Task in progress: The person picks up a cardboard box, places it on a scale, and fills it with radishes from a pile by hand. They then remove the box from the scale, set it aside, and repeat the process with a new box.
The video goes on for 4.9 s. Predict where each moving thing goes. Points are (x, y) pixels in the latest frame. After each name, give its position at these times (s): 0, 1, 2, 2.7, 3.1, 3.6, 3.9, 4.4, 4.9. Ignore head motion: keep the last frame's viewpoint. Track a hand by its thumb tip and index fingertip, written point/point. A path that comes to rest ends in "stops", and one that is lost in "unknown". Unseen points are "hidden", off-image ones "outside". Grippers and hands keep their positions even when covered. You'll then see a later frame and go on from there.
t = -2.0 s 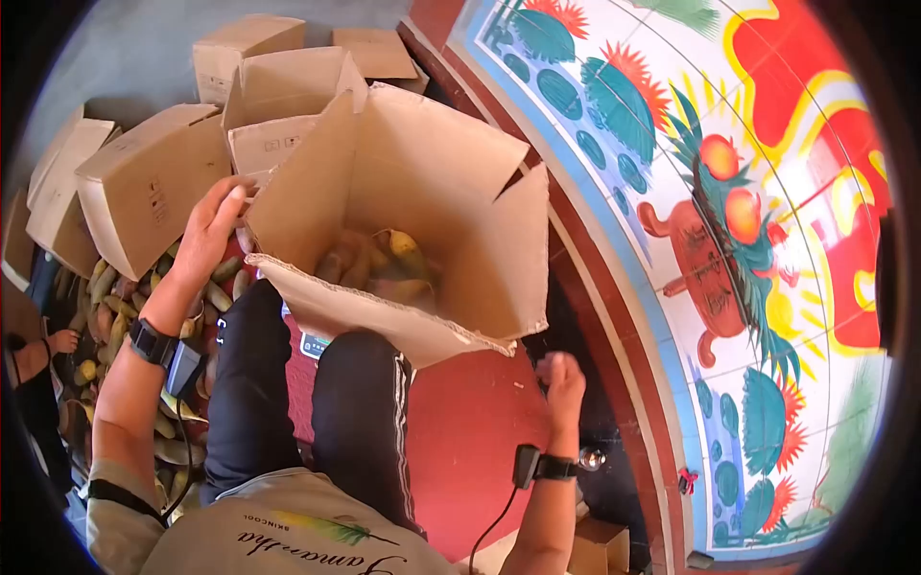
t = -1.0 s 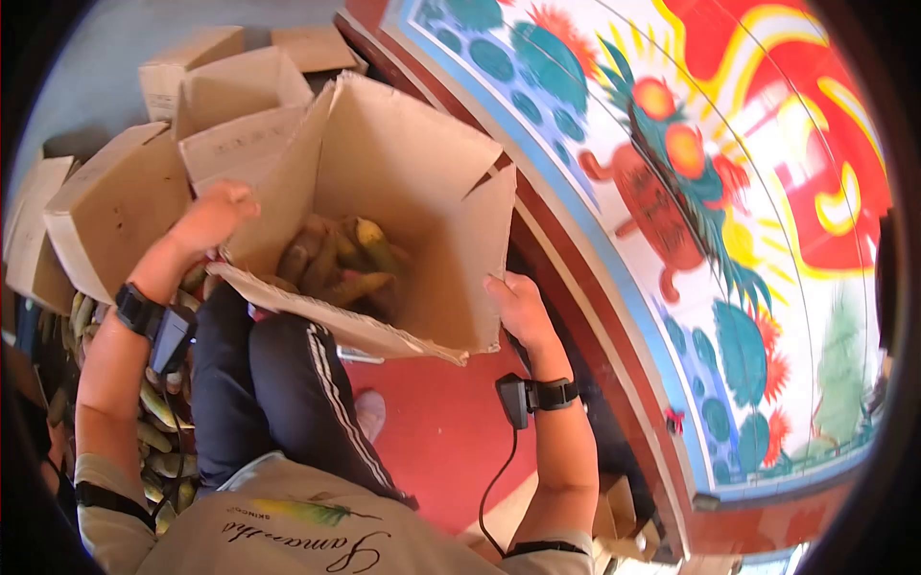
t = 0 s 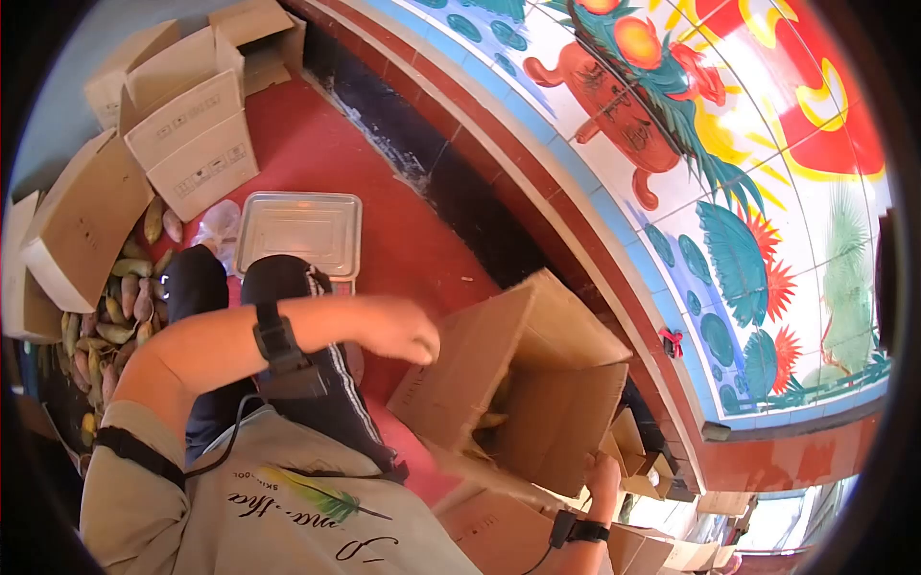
open cardboard box with worn flaps: (515, 391) (515, 387) (513, 409) (558, 428) (565, 429) (542, 435) stops
open cardboard box with printed symbols: hidden hidden hidden (514, 542) (514, 542) (514, 542) (495, 551) outside outside
left hand: (423, 360)/(427, 358) (192, 261)/(190, 239) (198, 263)/(198, 243) (223, 256)/(222, 239) (231, 254)/(231, 239) (220, 263)/(217, 243) (209, 268)/(207, 246) (200, 274)/(196, 254) (205, 273)/(200, 253)
right hand: (586, 456)/(591, 460) (413, 261)/(418, 266) (436, 413)/(437, 411) (497, 477)/(501, 474) (500, 469)/(503, 468) (564, 518)/(574, 510) (562, 558)/(566, 558) (634, 567)/outside (765, 506)/(759, 517)

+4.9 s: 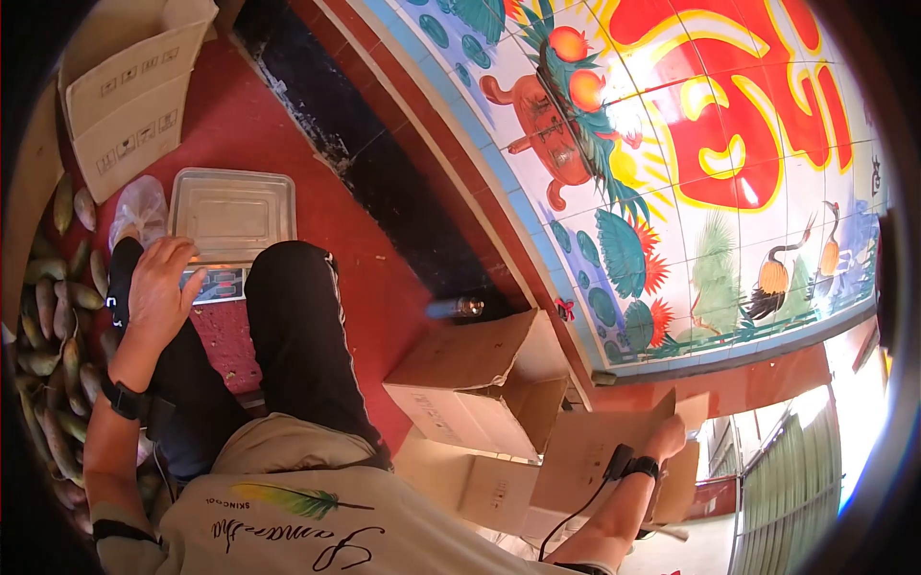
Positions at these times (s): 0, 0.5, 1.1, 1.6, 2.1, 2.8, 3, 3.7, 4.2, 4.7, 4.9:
open cardboard box with printed symbols: (612, 463) (627, 324) (395, 75) (270, 110) (271, 140) (267, 141) (268, 143) (270, 154) stops
left hand: (199, 274)/(188, 249) (196, 274)/(186, 252) (182, 268)/(166, 245) (180, 266)/(166, 237) (167, 264)/(148, 223) (172, 260)/(150, 223) (172, 263)/(155, 227) (176, 264)/(155, 210) (176, 270)/(149, 215) (172, 275)/(146, 230) (169, 277)/(137, 239)
right hand: (671, 414)/(668, 422) (740, 327)/(751, 328) (599, 35)/(601, 37) (345, 80)/(340, 69) (243, 232)/(237, 198) (330, 222)/(342, 210) (336, 226)/(348, 215) (328, 270)/(328, 254) (347, 268)/(345, 257) (339, 259)/(337, 248) (337, 257)/(337, 249)

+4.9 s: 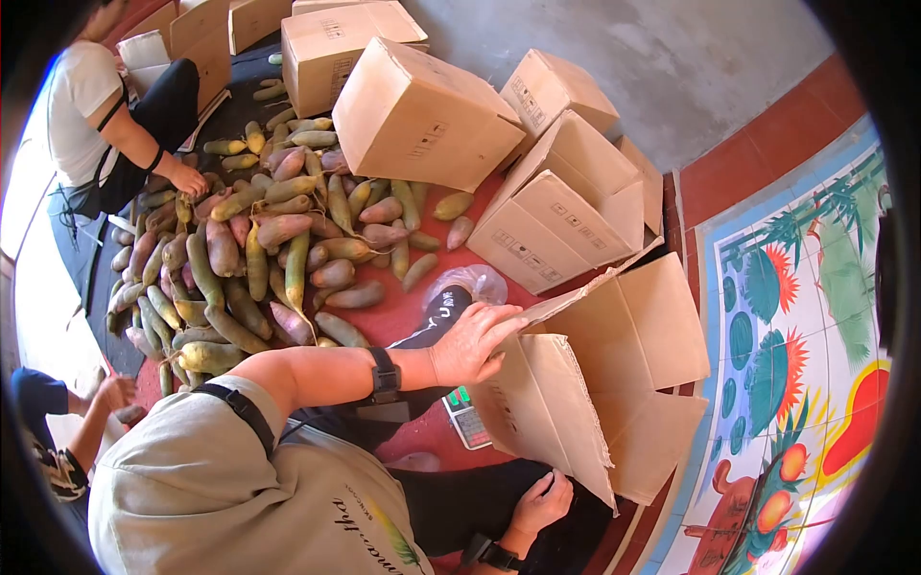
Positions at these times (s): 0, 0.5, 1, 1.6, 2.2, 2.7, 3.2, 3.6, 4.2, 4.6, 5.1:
long green-yellow radish: (295, 269) (295, 269) (295, 269) (295, 269) (295, 265) (326, 272) (569, 192) (687, 360) hidden hidden hidden
left hand: (496, 354)/(525, 321) (355, 272)/(360, 241) (282, 322)/(285, 306) (290, 341)/(300, 317) (300, 316)/(301, 315) (325, 217)/(331, 228) (561, 153)/(561, 192) (726, 329)/(714, 352) (592, 378)/(586, 375) (581, 388)/(579, 386) (610, 402)/(595, 390)

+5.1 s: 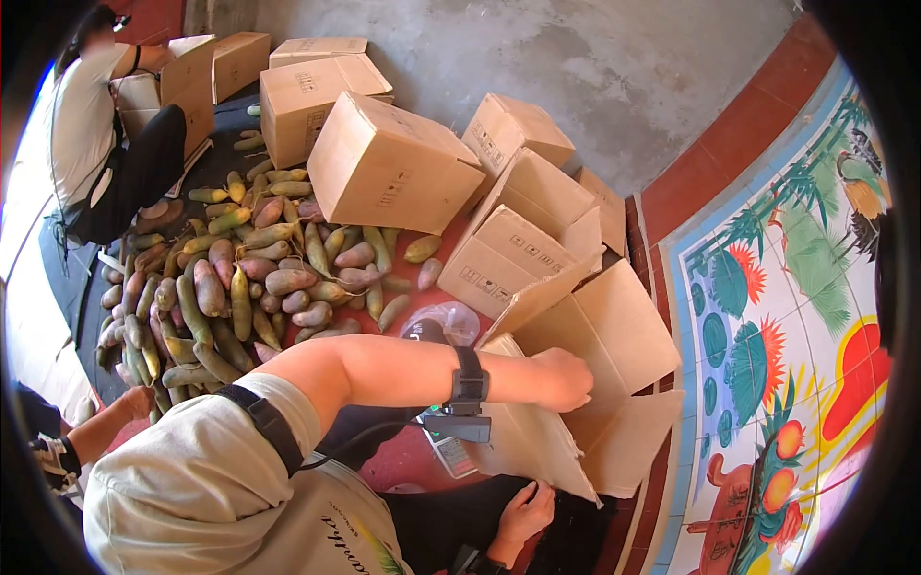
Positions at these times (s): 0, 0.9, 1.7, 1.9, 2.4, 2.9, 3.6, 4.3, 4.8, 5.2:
plump yellow-green radish: hidden hidden (319, 373) (325, 371) (325, 379) (324, 344) (588, 280) hidden hidden hidden
left hand: (575, 405)/(560, 396) (495, 358)/(504, 341) (294, 370)/(291, 364) (299, 381)/(291, 382) (298, 399)/(289, 401) (322, 348)/(321, 356) (557, 261)/(549, 292) (543, 381)/(542, 380) (539, 377)/(542, 374) (500, 281)/(498, 275)

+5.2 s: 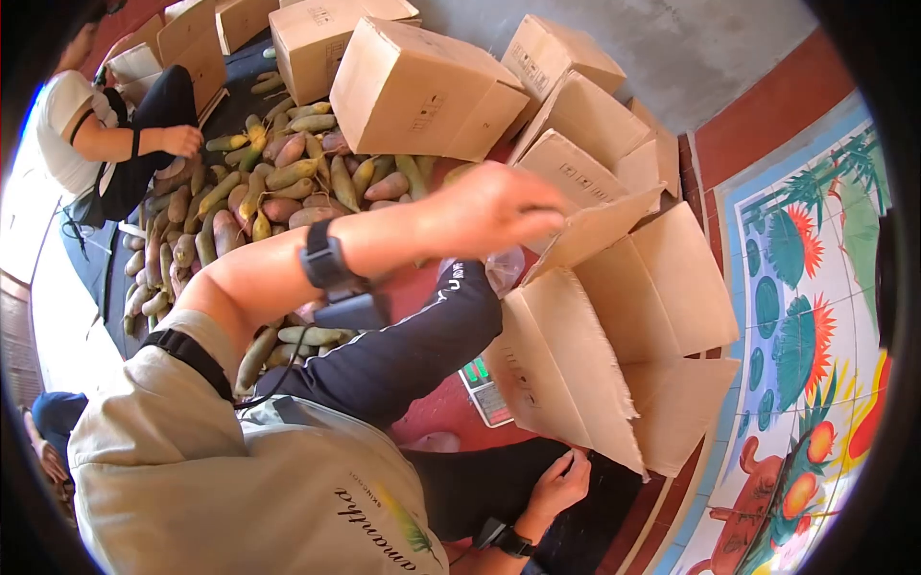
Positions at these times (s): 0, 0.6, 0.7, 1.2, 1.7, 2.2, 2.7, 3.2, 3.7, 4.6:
olive green radish: hidden hidden hidden (353, 341) (373, 244) (642, 282) hidden hidden hidden hidden
left hand: (554, 222)/(552, 213) (338, 333)/(339, 329) (330, 344)/(334, 337) (325, 344)/(329, 339) (360, 218)/(359, 199) (635, 244)/(647, 217) (620, 328)/(626, 322) (441, 237)/(447, 233) (324, 317)/(332, 306) (327, 331)/(336, 324)

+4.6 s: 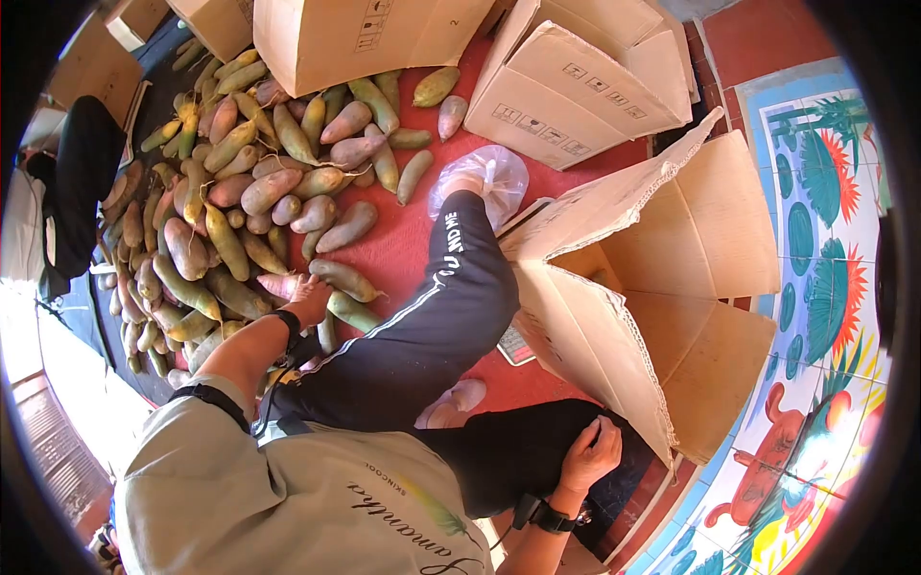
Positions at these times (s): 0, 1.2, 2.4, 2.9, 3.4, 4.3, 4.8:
grey-green radish: (344, 279) (332, 273) (752, 371) hidden hidden hidden hidden
left hand: (320, 307)/(327, 295) (361, 300)/(358, 297) (734, 287)/(712, 321) (668, 337)/(658, 322) (659, 334)/(653, 320) (315, 303)/(311, 293) (331, 310)/(339, 293)

